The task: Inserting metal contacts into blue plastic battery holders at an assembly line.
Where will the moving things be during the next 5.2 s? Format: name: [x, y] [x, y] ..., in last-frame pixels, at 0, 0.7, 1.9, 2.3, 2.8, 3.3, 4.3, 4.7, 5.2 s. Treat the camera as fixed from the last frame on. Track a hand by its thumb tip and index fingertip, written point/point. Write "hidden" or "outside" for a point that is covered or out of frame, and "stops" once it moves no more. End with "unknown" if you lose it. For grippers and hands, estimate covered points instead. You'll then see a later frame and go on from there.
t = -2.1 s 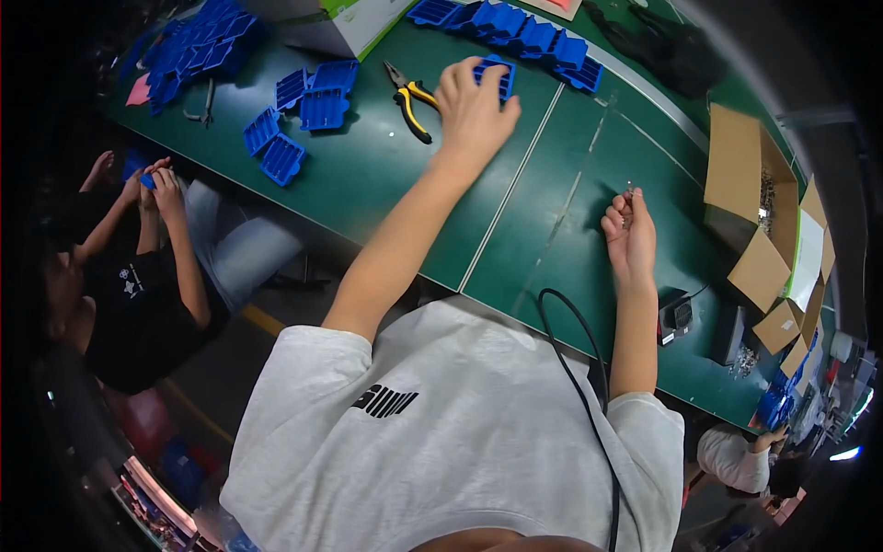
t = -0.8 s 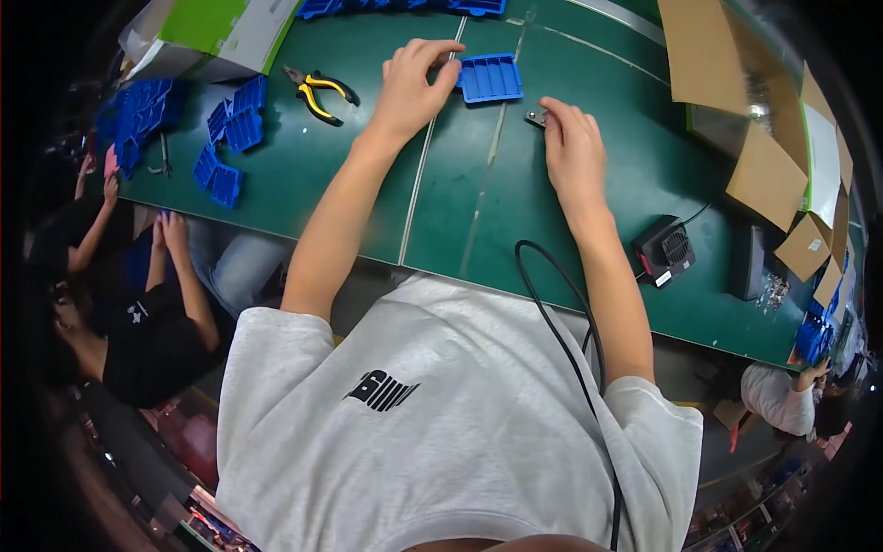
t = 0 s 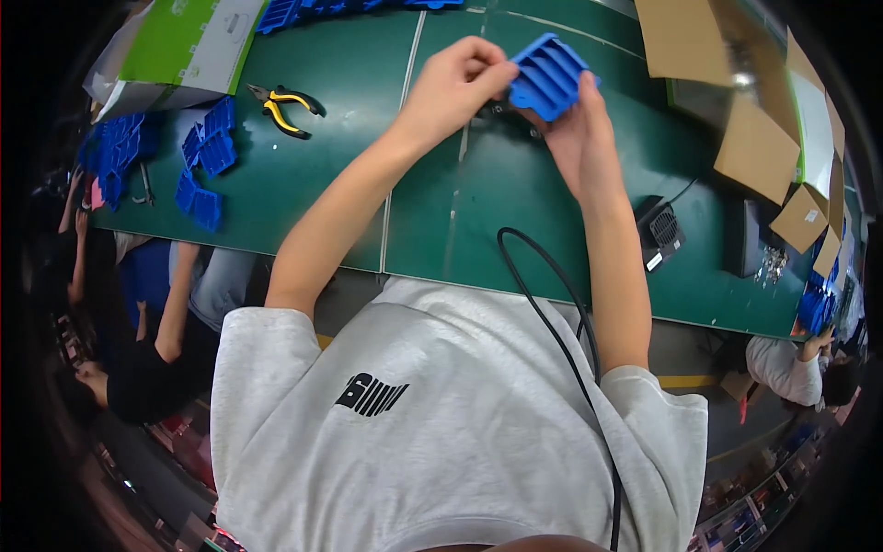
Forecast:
blue plastic battery holder: [548, 77] [556, 99] [544, 110] [543, 112] [536, 89] [543, 111] [508, 119] [513, 127] [521, 133]
flat metal contact strip: hidden hidden [478, 70] [481, 61] [471, 47] [473, 37] [506, 92] hidden hidden
left hand: [507, 69]/[502, 67] [482, 75]/[483, 69] [466, 63]/[475, 59] [462, 57]/[474, 57] [452, 47]/[453, 46] [456, 46]/[456, 45] [495, 91]/[493, 82] [501, 92]/[504, 89] [512, 127]/[509, 99]
right hand: [589, 75]/[553, 61] [595, 76]/[533, 75] [617, 81]/[529, 92] [619, 76]/[519, 97] [584, 80]/[531, 64] [637, 93]/[526, 79] [528, 101]/[495, 110] [519, 102]/[494, 109] [513, 130]/[525, 110]

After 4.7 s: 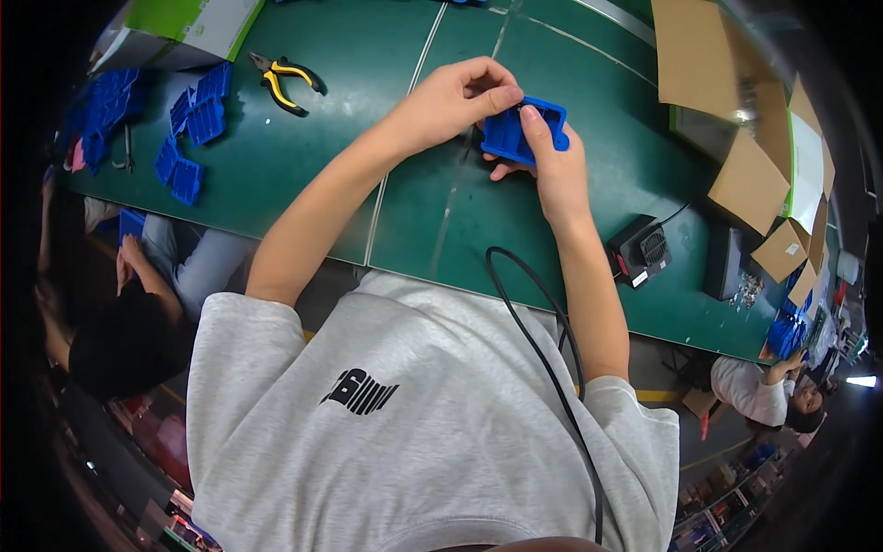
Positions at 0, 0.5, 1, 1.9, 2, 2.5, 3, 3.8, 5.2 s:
blue plastic battery holder: [524, 131] [535, 139] [623, 109] [605, 107] [594, 108] [591, 107] [566, 111] [518, 125] [540, 128]
small metal battery contact: hidden hidden [560, 131] [544, 107] [548, 96] [549, 93] [531, 94] [546, 99] hidden
left hand: [516, 95]/[516, 92] [528, 131]/[525, 103] [516, 89]/[519, 80] [535, 111]/[536, 105] [530, 101]/[530, 94] [533, 88]/[538, 77] [529, 99]/[528, 92] [532, 97]/[531, 89] [539, 106]/[544, 95]
right hand: [533, 107]/[504, 110] [524, 134]/[538, 116] [643, 100]/[610, 93] [637, 99]/[594, 86] [632, 95]/[582, 81] [628, 95]/[578, 81] [601, 95]/[565, 89] [566, 95]/[506, 101] [566, 104]/[541, 111]

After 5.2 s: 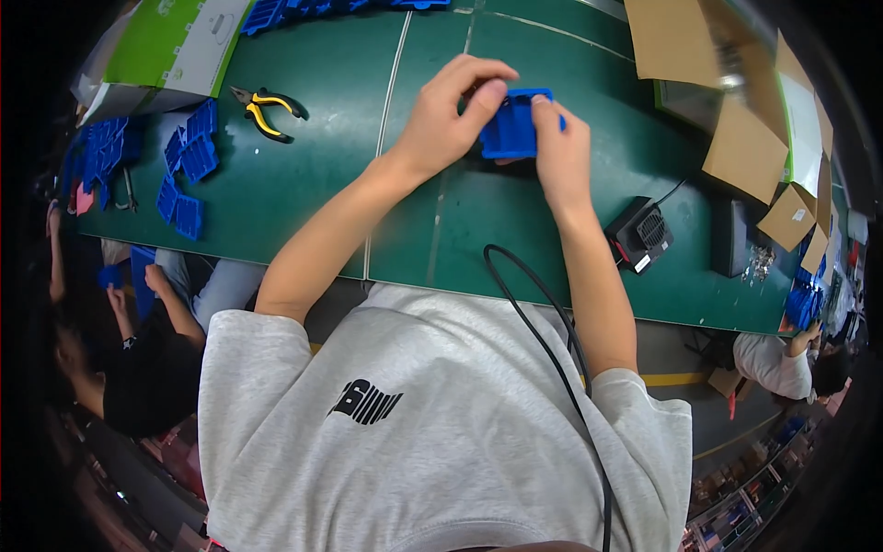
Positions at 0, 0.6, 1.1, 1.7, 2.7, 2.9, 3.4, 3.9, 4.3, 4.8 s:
blue plastic battery holder: [517, 124] [579, 93] [586, 96] [580, 96] [533, 106] [524, 110] stops
small metal battery contact: hidden [520, 141] [529, 146] [533, 146] [510, 72] [509, 81] [505, 87] stops
left hand: [512, 102]/[515, 90] [513, 145]/[520, 129] [518, 150]/[533, 135] [530, 151]/[535, 139] [500, 69]/[499, 64] [502, 78]/[500, 71] [500, 83]/[497, 76] [499, 83]/[500, 77] [496, 95]/[495, 86] [488, 79]/[489, 71]
right hand: [540, 96]/[517, 106] [618, 86]/[583, 79] [622, 90]/[586, 83] [617, 89]/[579, 85] [566, 85]/[531, 90] [556, 89]/[523, 96] [557, 89]/[522, 99] [535, 91]/[515, 98] stops

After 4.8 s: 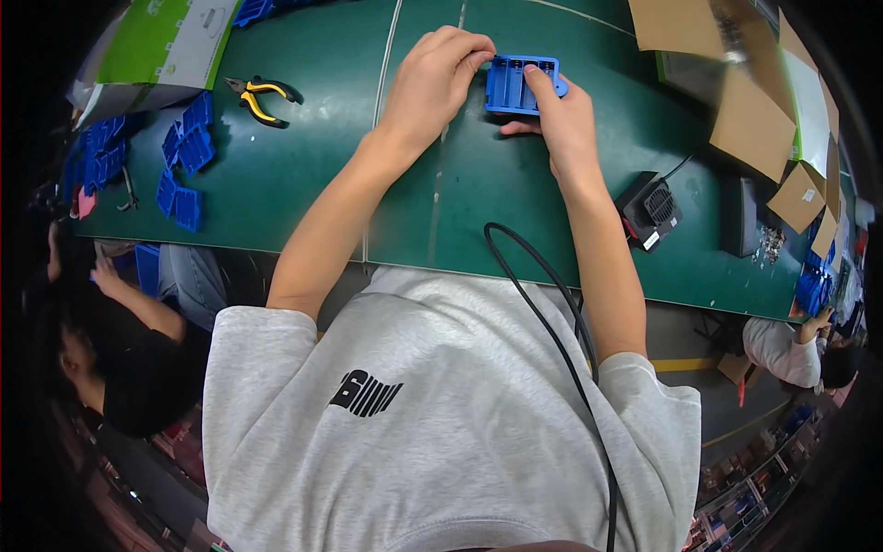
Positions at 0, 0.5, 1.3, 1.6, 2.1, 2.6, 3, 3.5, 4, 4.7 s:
blue plastic battery holder: [523, 86] [517, 86] [518, 68] [510, 70] [511, 76] [429, 38] [242, 131] [203, 140] [211, 153] [218, 170]
left hand: [484, 53]/[485, 45] [485, 59]/[488, 52] [476, 34]/[490, 41] [474, 36]/[491, 43] [482, 36]/[498, 37] [392, 28]/[398, 27] [249, 161]/[244, 157] [249, 130]/[210, 124] [219, 150]/[202, 150] [189, 176]/[188, 174]
right hand: [532, 66]/[515, 73] [526, 67]/[509, 75] [509, 77]/[525, 40] [501, 82]/[517, 46] [492, 87]/[514, 58] [529, 74]/[524, 49] [522, 71]/[507, 59] [500, 81]/[494, 65] unknown

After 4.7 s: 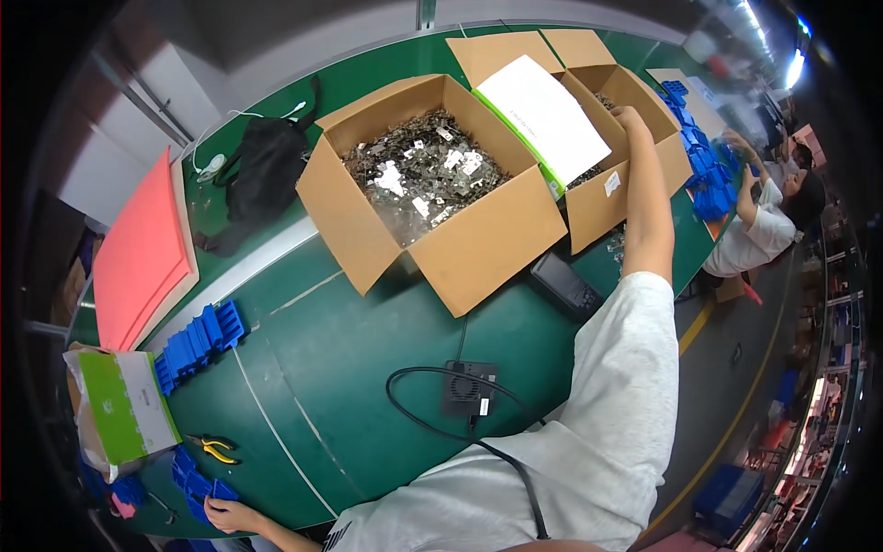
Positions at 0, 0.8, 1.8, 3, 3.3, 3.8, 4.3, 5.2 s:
handful of small metal contacts: hidden hidden hidden [604, 60] [548, 85] [444, 146] hidden hidden
left hand: [208, 499]/[205, 497] [213, 510]/[208, 506] [220, 516]/[216, 509] [223, 515]/[218, 507] [221, 514]/[218, 506] [222, 516]/[218, 508] [223, 517]/[219, 508] [195, 532]/[192, 523]
right hand: [607, 119]/[608, 116] [542, 99]/[544, 105] [559, 107]/[551, 116] [604, 45]/[587, 46] [492, 91]/[486, 103] [448, 99]/[419, 128] [443, 110]/[431, 125] [445, 172]/[464, 180]

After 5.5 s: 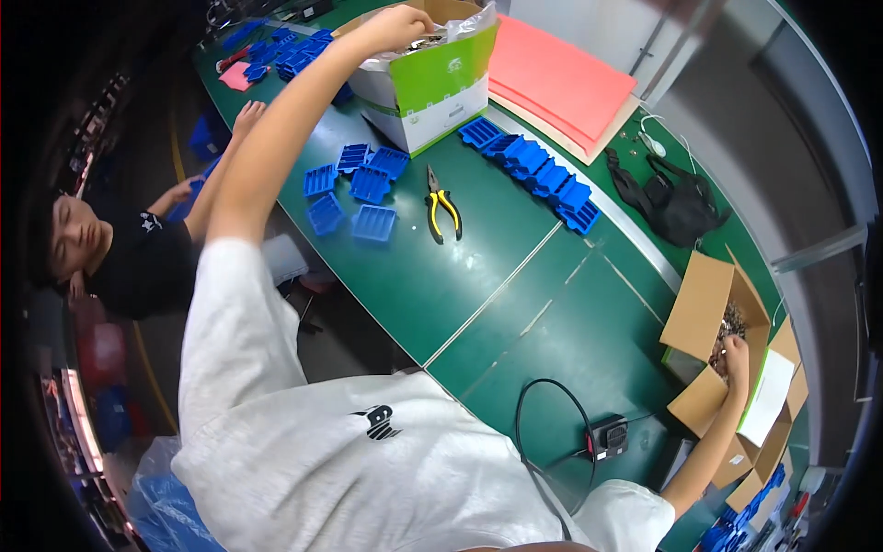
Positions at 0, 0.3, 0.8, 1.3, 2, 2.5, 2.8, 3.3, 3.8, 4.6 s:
blue plastic battery holder: [502, 148] [502, 148] [502, 148] [505, 147] [537, 292] [552, 288] [564, 275] [569, 293] [593, 327] [603, 329]
handful of small metal contacts: hidden hidden [726, 366] [726, 366] [657, 347] [573, 323] [572, 321] [563, 332] [552, 330] hidden
left hand: [437, 28]/[441, 29] [437, 43]/[438, 43] [429, 15]/[430, 11] [496, 161]/[502, 141] [513, 299]/[529, 267] [539, 277]/[531, 266] [548, 269]/[545, 261] [555, 310]/[559, 298] [551, 339]/[560, 327] [424, 243]/[424, 221]
right hand: [726, 343]/[721, 355] [731, 338]/[726, 350] [733, 343]/[728, 344] [738, 341]/[734, 340] [619, 317]/[610, 314] [598, 316]/[587, 307] [596, 318]/[587, 302] [580, 315]/[567, 306] [589, 328]/[572, 319] [593, 328]/[578, 322]

